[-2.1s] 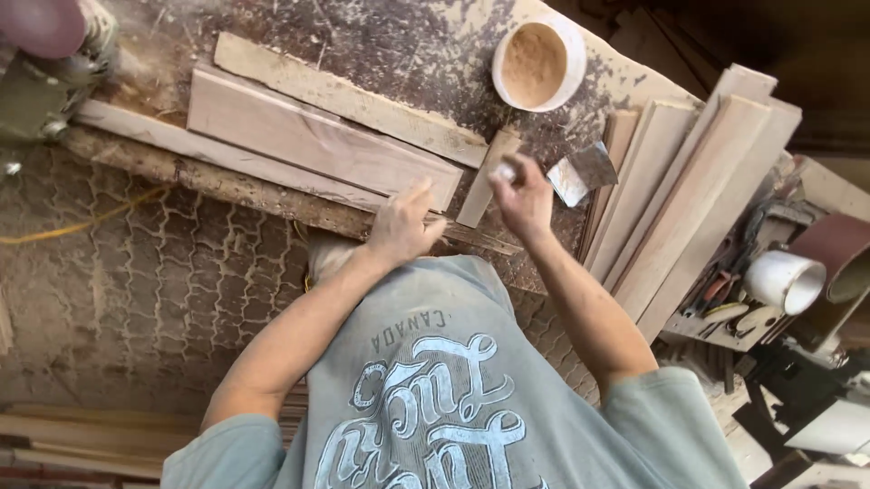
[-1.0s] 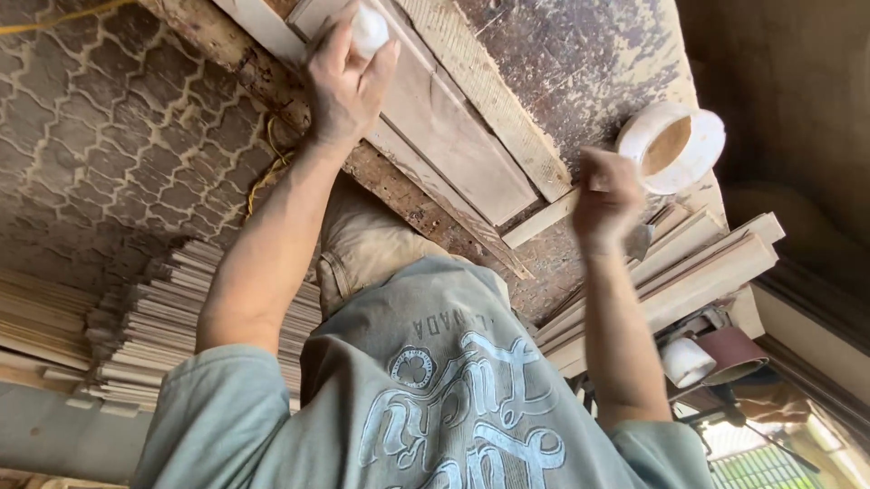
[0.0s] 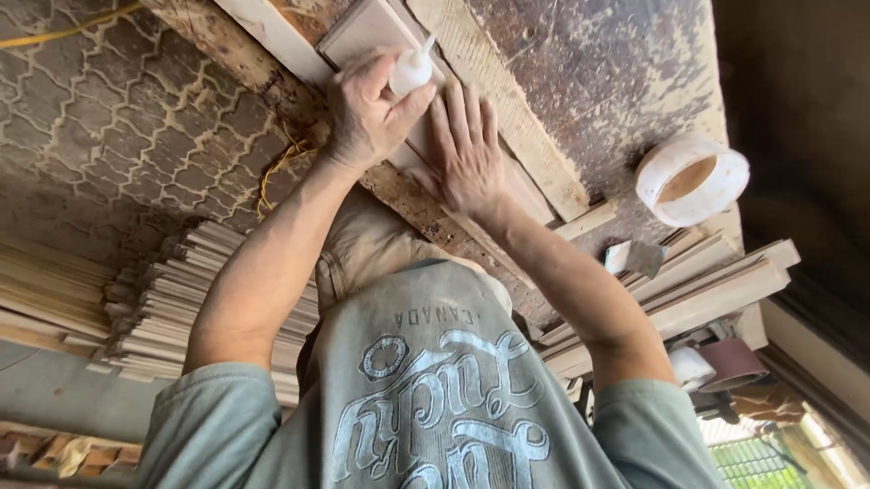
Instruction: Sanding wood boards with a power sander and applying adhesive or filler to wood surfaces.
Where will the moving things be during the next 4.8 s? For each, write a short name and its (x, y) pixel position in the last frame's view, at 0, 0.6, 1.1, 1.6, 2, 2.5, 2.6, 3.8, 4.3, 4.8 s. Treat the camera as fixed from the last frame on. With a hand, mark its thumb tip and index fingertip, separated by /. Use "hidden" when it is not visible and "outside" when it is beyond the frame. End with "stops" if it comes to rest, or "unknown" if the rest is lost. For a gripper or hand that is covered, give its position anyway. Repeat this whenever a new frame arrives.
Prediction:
small white glue bottle: (411, 71) (398, 69) (425, 144) (427, 149) (427, 160) (414, 166) (413, 163) (414, 138) (412, 55) (431, 52)
folded piece of sandpaper: (635, 258) (635, 258) (635, 258) (635, 258) (635, 258) (635, 258) (635, 258) (641, 263) (481, 192) (480, 138)
left hand: (432, 78)/(414, 62) (416, 78)/(386, 94) (433, 151)/(413, 160) (432, 159)/(414, 169) (431, 172)/(413, 182) (425, 173)/(402, 188) (425, 174)/(402, 190) (417, 153)/(401, 159) (424, 67)/(386, 88) (445, 65)/(425, 75)
right hand: (411, 169)/(439, 100) (397, 155)/(415, 83) (451, 232)/(463, 193) (449, 230)/(461, 192) (496, 220)/(517, 195) (659, 166)/(651, 167) (666, 167)/(659, 168) (598, 256)/(633, 249) (476, 200)/(474, 174) (476, 153)/(476, 119)

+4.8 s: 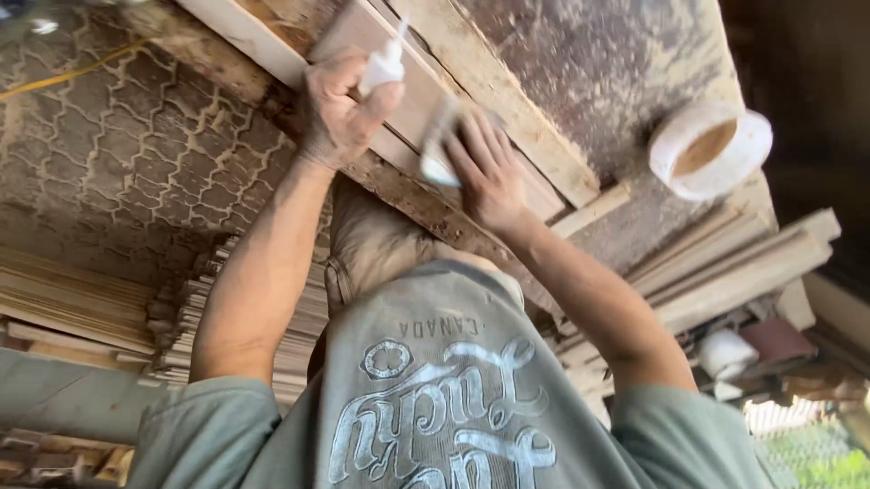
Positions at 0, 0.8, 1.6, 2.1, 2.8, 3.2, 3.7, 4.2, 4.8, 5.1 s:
small white glue bottle: (383, 69) (357, 61) (356, 59) (368, 67) (356, 64) (405, 145) (412, 151) (412, 157) (362, 107) (371, 89)
folded piece of sandpaper: (446, 147) (428, 128) (492, 127) (483, 119) (443, 103) (506, 215) (505, 215) (508, 212) (457, 77) (458, 93)
left hand: (397, 81)/(383, 92) (378, 62)/(377, 57) (367, 62)/(362, 70) (373, 76)/(370, 79) (367, 81)/(365, 78) (419, 148)/(400, 157) (433, 166)/(412, 169) (431, 173)/(411, 185) (381, 114)/(364, 130) (380, 96)/(370, 99)
right hand: (451, 160)/(445, 126) (441, 141)/(437, 112) (480, 123)/(503, 106) (467, 105)/(489, 121) (436, 106)/(452, 113) (493, 211)/(515, 222) (499, 217)/(513, 223) (503, 216)/(515, 219) (449, 87)/(464, 100) (448, 85)/(472, 104)

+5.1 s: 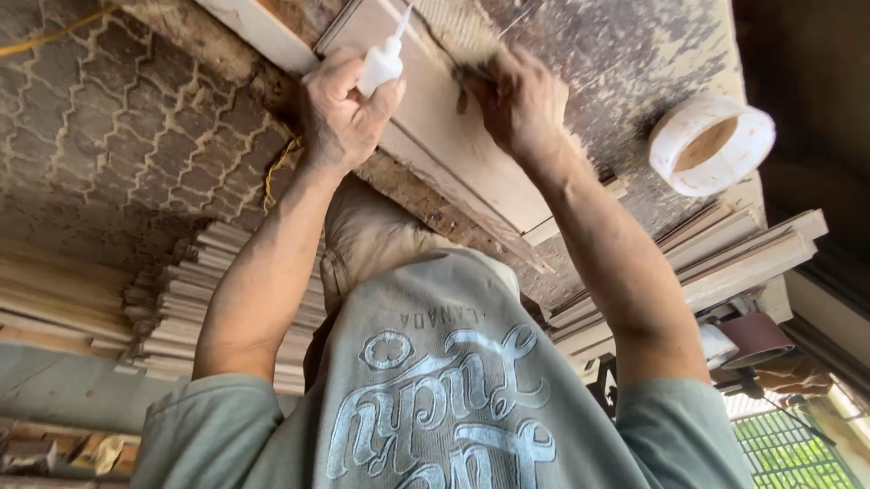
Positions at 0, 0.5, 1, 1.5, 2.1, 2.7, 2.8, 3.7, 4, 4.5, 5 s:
small white glue bottle: (381, 69) (380, 61) (376, 60) (399, 79) (537, 268) (618, 261) stops
folded piece of sandpaper: (473, 75) (479, 133) (490, 127) (536, 170) (618, 273) stops
olive-green power disc sander: outside outside outside outside outside outside outside (117, 180) (274, 210) (491, 204) (431, 164)
left hand: (394, 79)/(383, 82) (395, 74)/(384, 69) (389, 73)/(377, 72) (405, 88)/(383, 93) (523, 271)/(533, 259) outside outside (62, 165)/(203, 102) (330, 188)/(251, 142) (421, 205)/(402, 130) (380, 159)/(334, 75)
right hand: (466, 67)/(491, 89) (464, 133)/(492, 138) (463, 111)/(494, 128) (519, 154)/(537, 177) (523, 262)/(544, 241) (572, 259)/(605, 279) (548, 254)/(568, 264) (253, 229)/(273, 197) (307, 255)/(317, 198) (484, 223)/(519, 210) (511, 209)/(550, 193)

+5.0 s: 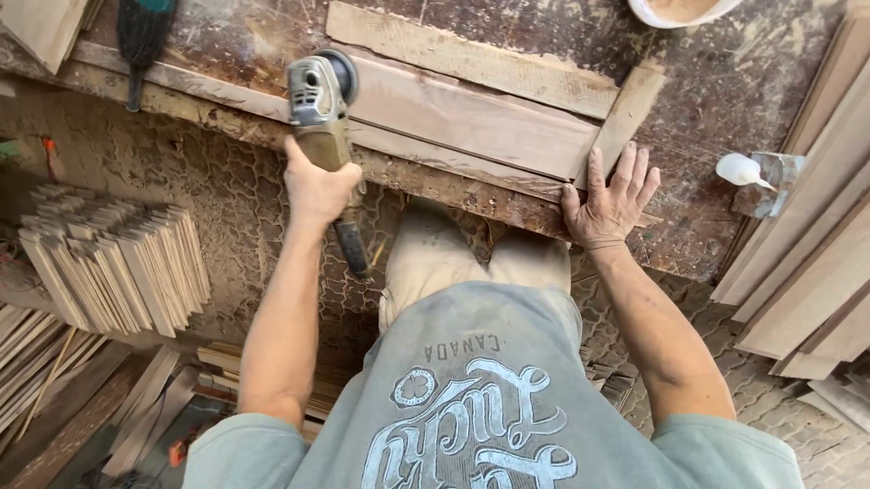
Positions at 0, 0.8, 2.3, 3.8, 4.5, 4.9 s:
olive-green power disc sander: (322, 136) (144, 226) (285, 170) (417, 203) (308, 211) (313, 210)
left hand: (366, 173)/(320, 135) (256, 185)/(205, 178) (322, 173)/(282, 135) (407, 197)/(382, 149) (351, 196)/(322, 148) (341, 190)/(302, 149)
right hand: (562, 183)/(593, 147) (344, 244)/(331, 191) (536, 182)/(597, 146) (564, 153)/(613, 124) (554, 124)/(648, 95) (553, 120)/(649, 87)

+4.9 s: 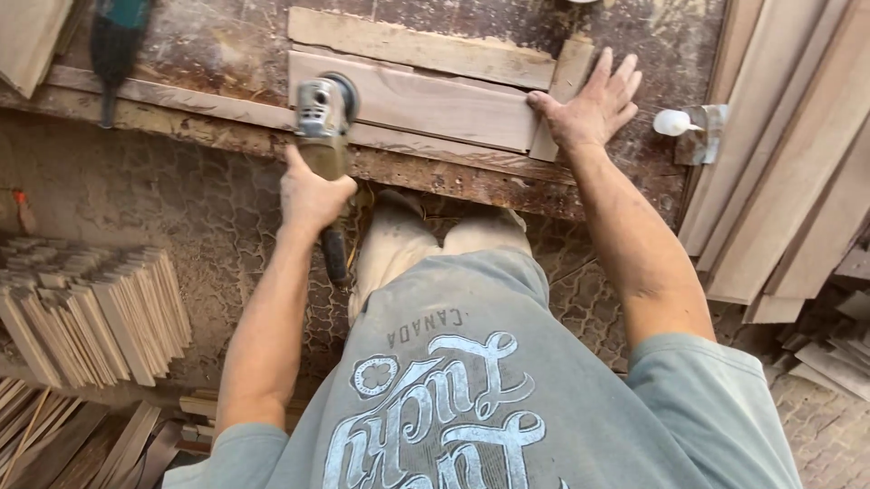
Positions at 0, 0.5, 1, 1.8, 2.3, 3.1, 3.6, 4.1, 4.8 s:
short pale wooden board: (412, 101) (412, 101) (412, 101) (412, 101) (412, 101) (411, 94) (393, 80) (380, 72) (360, 62)
olive-green power disc sander: (322, 144) (465, 172) (309, 145) (341, 156) (439, 164) (415, 176) (298, 247) (301, 266) (362, 172)
left hand: (340, 183)/(298, 151) (450, 209)/(435, 172) (328, 183)/(295, 155) (353, 201)/(319, 163) (426, 208)/(407, 175) (411, 216)/(390, 185) (323, 270)/(292, 253) (322, 279)/(300, 280) (373, 202)/(341, 185)
right hand: (529, 95)/(611, 51) (534, 96)/(613, 48) (536, 93)/(617, 44) (540, 90)/(619, 37) (541, 90)/(618, 29) (507, 118)/(531, 91) (489, 90)/(514, 71) unknown

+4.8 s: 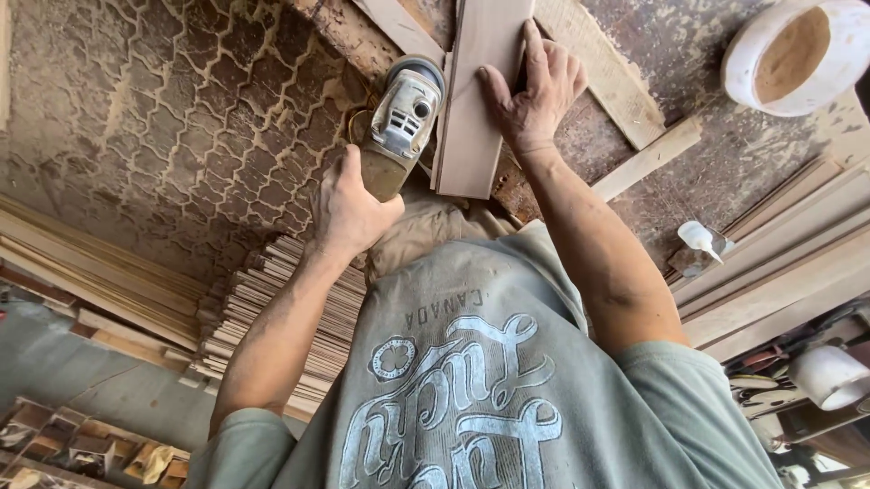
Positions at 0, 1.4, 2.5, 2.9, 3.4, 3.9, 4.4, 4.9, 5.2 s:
short pale wooden board: (483, 68) (492, 63) (520, 11) (492, 62) outside hidden hidden hidden hidden
olive-green power disc sander: (391, 152) (395, 153) (376, 185) (292, 209) (256, 209) (257, 156) (272, 160) (293, 170) (283, 174)
long pale wooden board: (788, 272) (788, 272) (788, 272) (788, 272) (788, 272) (788, 272) (805, 350) (759, 306) (762, 323)
left hand: (389, 194)/(358, 150) (397, 197)/(366, 157) (386, 229)/(354, 194) (319, 240)/(284, 219) (286, 232)/(253, 218) (245, 197)/(241, 187) (296, 178)/(252, 176) (326, 204)/(285, 185) (314, 206)/(281, 189)
right hand: (479, 63)/(531, 20) (482, 54)/(535, 13) (494, 67)/(548, 26) (463, 104)/(485, 86) outside (571, 254)/(589, 236) (643, 321)/(692, 345) (640, 301)/(683, 323) (633, 295)/(690, 324)

